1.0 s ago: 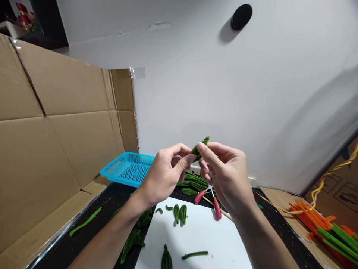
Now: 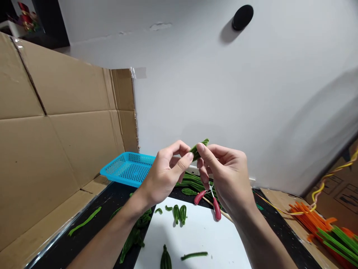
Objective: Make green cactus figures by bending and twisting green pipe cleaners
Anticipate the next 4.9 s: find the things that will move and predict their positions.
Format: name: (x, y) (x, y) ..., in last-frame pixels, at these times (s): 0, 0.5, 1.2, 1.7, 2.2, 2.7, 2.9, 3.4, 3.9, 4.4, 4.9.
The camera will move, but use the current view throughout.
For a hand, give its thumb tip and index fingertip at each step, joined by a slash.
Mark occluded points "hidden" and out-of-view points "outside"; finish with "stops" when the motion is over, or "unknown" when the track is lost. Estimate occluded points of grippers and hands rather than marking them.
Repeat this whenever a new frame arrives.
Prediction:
left hand: (198, 156)/(192, 163) (195, 150)/(191, 160) (193, 156)/(189, 166) (198, 153)/(194, 159) (201, 163)/(201, 167) (203, 156)/(198, 164) (206, 162)/(202, 164) (211, 167)/(209, 174) (208, 165)/(200, 176) (209, 166)/(203, 176) (213, 172)/(210, 174)
right hand: (194, 145)/(197, 165) (194, 148)/(195, 159) (189, 153)/(199, 163) (200, 144)/(196, 154) (199, 146)/(198, 157) (198, 149)/(206, 164) (200, 147)/(202, 157) (204, 143)/(208, 163) (202, 142)/(215, 168) (203, 143)/(208, 166) (202, 144)/(202, 166)

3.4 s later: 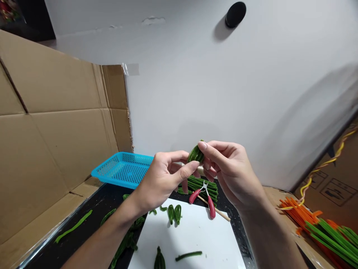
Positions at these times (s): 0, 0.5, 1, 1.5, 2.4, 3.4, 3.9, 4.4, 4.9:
ribbed green pipe cleaner cactus piece: (196, 154) (193, 151) (195, 151) (196, 153) (195, 152) (199, 157) (188, 167) (183, 173) (189, 159)
left hand: (205, 166)/(202, 173) (202, 164)/(194, 175) (202, 166)/(197, 176) (206, 171)/(204, 173) (205, 167)/(206, 158) (191, 155)/(193, 155) (178, 154)/(179, 163) (174, 158)/(174, 164) (177, 152)/(177, 144)
right hand: (197, 142)/(202, 162) (195, 141)/(208, 167) (196, 142)/(202, 165) (194, 143)/(196, 165) (197, 140)/(196, 161) (210, 138)/(202, 154) (200, 150)/(194, 165) (191, 156)/(189, 173) (199, 146)/(191, 157)

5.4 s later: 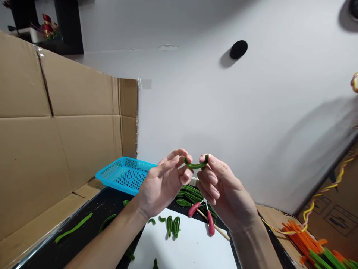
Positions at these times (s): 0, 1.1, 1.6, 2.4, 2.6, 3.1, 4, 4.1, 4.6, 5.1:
ribbed green pipe cleaner cactus piece: (196, 165) (195, 168) (189, 159) (197, 166) (197, 165) (200, 164) (200, 173) (199, 174) (196, 175) (199, 169)
left hand: (183, 158)/(186, 154) (195, 174)/(199, 165) (191, 161)/(196, 159) (197, 163)/(201, 173) (195, 161)/(202, 174) (199, 171)/(206, 163) (200, 173)/(201, 177) (199, 172)/(196, 171) (195, 173)/(192, 172) (196, 178)/(193, 171)
right hand: (208, 155)/(201, 163) (199, 159)/(198, 164) (191, 158)/(187, 162) (207, 163)/(204, 160) (207, 163)/(204, 165) (196, 167)/(199, 177) (199, 168)/(201, 171) (196, 169)/(201, 175) (194, 178)/(194, 163) (206, 168)/(202, 165)

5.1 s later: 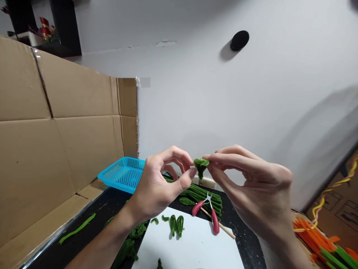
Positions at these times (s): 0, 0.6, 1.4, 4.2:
ribbed green pipe cleaner cactus piece: (201, 166) (195, 160) (203, 156) (202, 176)
left hand: (198, 176)/(195, 168) (204, 174)/(205, 172) (200, 174)/(196, 172) (195, 175)/(196, 181)
right hand: (208, 164)/(204, 161) (209, 163)/(203, 155) (216, 162)/(210, 150) unknown

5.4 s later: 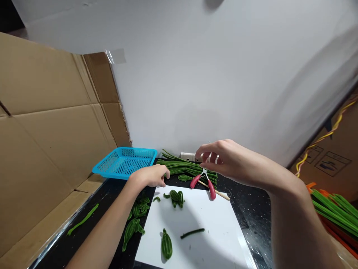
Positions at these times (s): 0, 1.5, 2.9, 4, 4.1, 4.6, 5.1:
short green pipe cleaner: (192, 232) (207, 215) (206, 158) (197, 143) (198, 142) (192, 142) (188, 144)
left hand: (164, 187)/(168, 181) (198, 218)/(201, 218) (204, 164)/(205, 168) (202, 150)/(203, 154) (203, 148)/(204, 153) (197, 143)/(201, 153) (191, 142)/(193, 147)
right hand: (202, 163)/(197, 164) (200, 171)/(194, 168) (207, 150)/(219, 164) (200, 151)/(194, 140) (197, 153)/(190, 141) (194, 153)/(182, 140) (188, 153)/(177, 131)

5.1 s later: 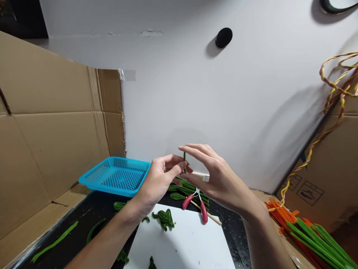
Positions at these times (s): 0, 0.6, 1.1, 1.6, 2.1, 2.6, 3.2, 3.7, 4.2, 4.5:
short green pipe cleaner: (185, 161) (184, 157) (181, 154) (198, 183) (216, 214) (216, 214) (219, 211) (215, 155) (200, 153) (192, 160)
left hand: (189, 161)/(190, 166) (191, 159)/(190, 161) (186, 157)/(185, 159) (186, 158)/(184, 162) (197, 181)/(196, 183) (173, 155)/(163, 169) (168, 149)/(159, 167) (190, 167)/(191, 170) (204, 178)/(204, 176) (202, 171)/(201, 180)
right hand: (186, 172)/(177, 149) (185, 169)/(177, 144) (184, 165)/(178, 146) (187, 168)/(178, 142) (204, 172)/(203, 178) (208, 207)/(213, 208) (211, 219)/(212, 214) (217, 162)/(220, 166) (199, 164)/(201, 168) (193, 163)/(196, 167)

